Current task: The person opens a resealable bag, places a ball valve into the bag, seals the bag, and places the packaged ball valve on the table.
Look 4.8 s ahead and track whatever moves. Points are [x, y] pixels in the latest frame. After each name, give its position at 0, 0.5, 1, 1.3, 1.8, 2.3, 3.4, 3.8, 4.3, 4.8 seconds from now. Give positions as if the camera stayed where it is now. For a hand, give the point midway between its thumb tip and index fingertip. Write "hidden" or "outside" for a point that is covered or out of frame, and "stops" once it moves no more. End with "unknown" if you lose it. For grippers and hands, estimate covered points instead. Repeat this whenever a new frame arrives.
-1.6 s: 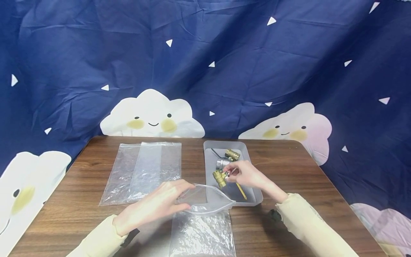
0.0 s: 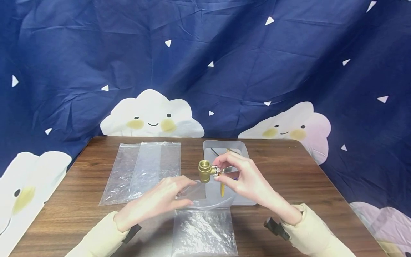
brass ball valve with yellow handle: [211, 171] [207, 178] [205, 184] [203, 188] [202, 193] [202, 196] [202, 203] [202, 207] [203, 209] [203, 212]
right hand: [219, 173] [216, 181] [216, 186] [214, 188] [213, 191] [213, 193] [215, 204] [213, 208] [211, 209] [207, 211]

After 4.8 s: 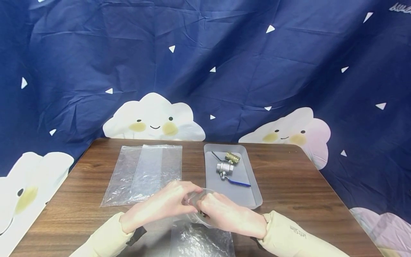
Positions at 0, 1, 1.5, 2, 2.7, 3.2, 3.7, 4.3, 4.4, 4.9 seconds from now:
brass ball valve with yellow handle: [204, 214] [209, 218] [209, 218] [209, 215] [207, 215] [207, 218] [207, 222] [209, 227] [209, 226] [210, 223]
clear resealable plastic bag: [202, 229] [202, 229] [203, 228] [203, 227] [203, 223] [205, 215] [206, 208] [208, 203] [208, 202] [208, 199]
left hand: [203, 200] [204, 201] [204, 200] [197, 197] [186, 192] [185, 185] [183, 178] [183, 174] [183, 173] [183, 170]
right hand: [208, 213] [229, 210] [241, 212] [240, 202] [239, 192] [243, 187] [248, 183] [254, 180] stops

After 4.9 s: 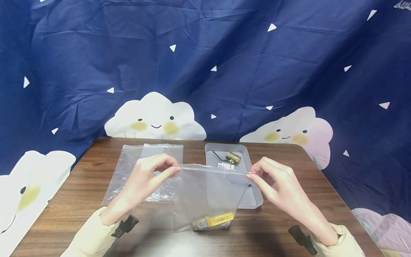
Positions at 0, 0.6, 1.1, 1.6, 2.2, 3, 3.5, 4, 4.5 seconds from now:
left hand: [183, 169] [191, 170] [191, 169] [197, 170] [204, 174] [209, 176] [212, 176] [213, 177] [205, 176]
right hand: [254, 177] [250, 171] [241, 173] [234, 174] [235, 174] [230, 174] [225, 177] [224, 178] [233, 180]

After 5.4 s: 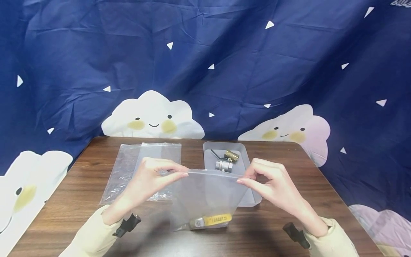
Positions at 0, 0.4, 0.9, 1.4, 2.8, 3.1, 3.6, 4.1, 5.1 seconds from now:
brass ball valve with yellow handle: [207, 223] [207, 222] [207, 223] [207, 225] [206, 230] [205, 239] [205, 239] [205, 238] [213, 238]
left hand: [191, 173] [187, 173] [188, 173] [191, 174] [187, 168] [185, 169] [183, 166] [183, 165] [154, 173]
right hand: [247, 183] [250, 180] [251, 181] [236, 207] [228, 228] [227, 232] [224, 224] [225, 216] [234, 216]

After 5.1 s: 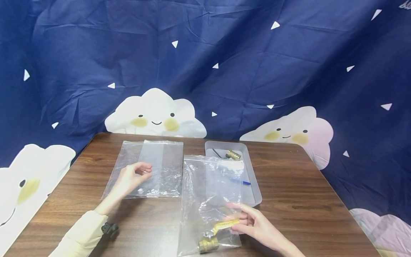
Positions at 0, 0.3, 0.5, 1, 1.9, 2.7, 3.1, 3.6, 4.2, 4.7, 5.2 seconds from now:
brass ball valve with yellow handle: [213, 237] [217, 237] [221, 237] [233, 234] [257, 230] [268, 225] [275, 221] [281, 218] [287, 213] [287, 207] [287, 205]
clear resealable plastic bag: [211, 203] [216, 203] [220, 203] [233, 202] [257, 197] [269, 195] [274, 192] [278, 191] [284, 188] [281, 186] [280, 187]
left hand: [156, 170] [155, 174] [154, 176] [146, 175] [142, 177] [140, 177] [141, 178] stops
right hand: [234, 216] [238, 216] [242, 215] [255, 215] [279, 213] [292, 209] [299, 207] [303, 204] [306, 199] [301, 191] [297, 191]

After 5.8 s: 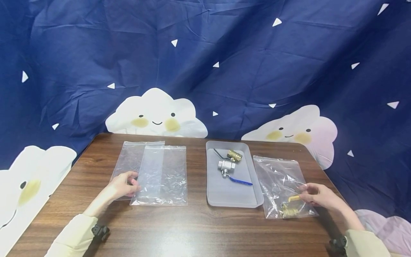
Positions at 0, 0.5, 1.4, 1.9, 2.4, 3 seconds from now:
clear resealable plastic bag: [162, 174] [163, 175] [165, 182] [166, 187] [166, 188] [168, 197]
right hand: [304, 193] [311, 192] [295, 193] [272, 197] [234, 218] [204, 220]

